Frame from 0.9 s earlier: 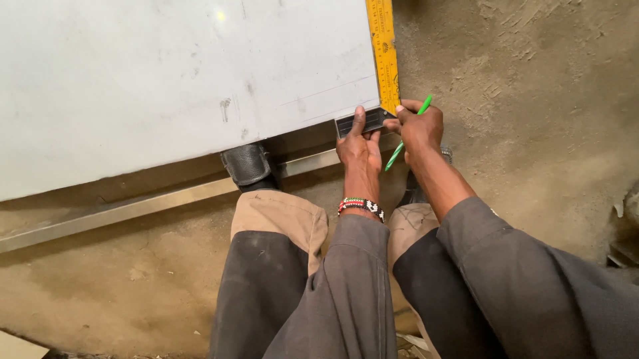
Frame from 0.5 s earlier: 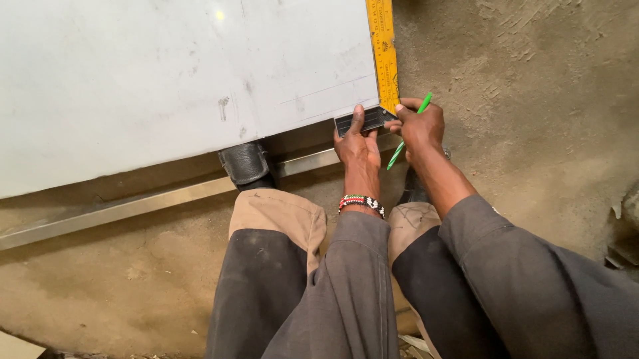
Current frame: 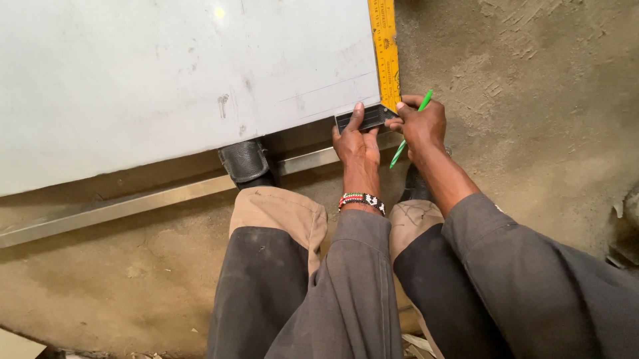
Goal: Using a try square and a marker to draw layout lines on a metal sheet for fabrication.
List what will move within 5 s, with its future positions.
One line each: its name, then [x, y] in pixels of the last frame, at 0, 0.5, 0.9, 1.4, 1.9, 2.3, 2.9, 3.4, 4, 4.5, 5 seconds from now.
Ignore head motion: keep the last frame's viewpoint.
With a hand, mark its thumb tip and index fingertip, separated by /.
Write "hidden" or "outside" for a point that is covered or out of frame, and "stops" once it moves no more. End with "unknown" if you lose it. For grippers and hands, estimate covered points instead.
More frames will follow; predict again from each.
yellow try square with black handle: [387, 69] [386, 71] [387, 66] [389, 64] [388, 63] [388, 64] [386, 64] [389, 71] [372, 68] stops
green marker pen: [411, 129] [437, 90] [417, 93] [402, 98] [400, 98] [401, 97] [400, 101] [401, 55] [395, 81] [379, 93] [375, 104]
left hand: [360, 107]/[341, 115] [360, 109]/[334, 125] [361, 112]/[337, 122] [365, 109]/[337, 128] [364, 109]/[337, 131] [367, 109]/[337, 129] [365, 108]/[336, 129] [367, 111]/[339, 128] [347, 113]/[323, 132] [342, 114]/[319, 132] [345, 115]/[323, 128]
right hand: [403, 103]/[401, 98] [425, 79]/[417, 84] [386, 82]/[393, 101] [382, 91]/[391, 101] [380, 86]/[391, 102] [390, 83]/[392, 99] [387, 85]/[390, 103] [385, 44]/[388, 60] [370, 76]/[376, 79] [364, 86]/[363, 91] [362, 98]/[366, 102]

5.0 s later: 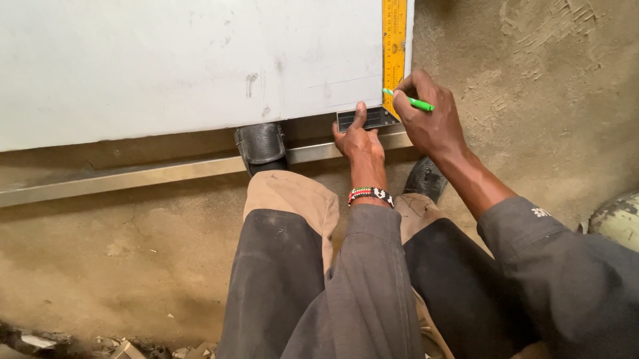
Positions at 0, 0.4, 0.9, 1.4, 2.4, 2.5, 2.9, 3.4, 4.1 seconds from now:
yellow try square with black handle: [393, 68] [392, 67] [393, 69] [393, 72] [394, 68] [393, 66] [362, 86] outside outside
green marker pen: [410, 101] [405, 116] [409, 98] [410, 32] [403, 95] [403, 90] [496, 85] hidden hidden
left hand: [365, 110]/[337, 121] [362, 114]/[339, 118] [368, 109]/[335, 126] [368, 109]/[336, 127] [363, 113]/[339, 119] [363, 113]/[342, 117] [335, 125]/[328, 126] [36, 138]/[75, 129] outside
right hand: [399, 93]/[400, 98] [395, 107]/[396, 108] [399, 86]/[401, 95] [398, 24]/[400, 27] [393, 93]/[396, 100] [393, 90]/[397, 97] [477, 73]/[469, 82] unknown

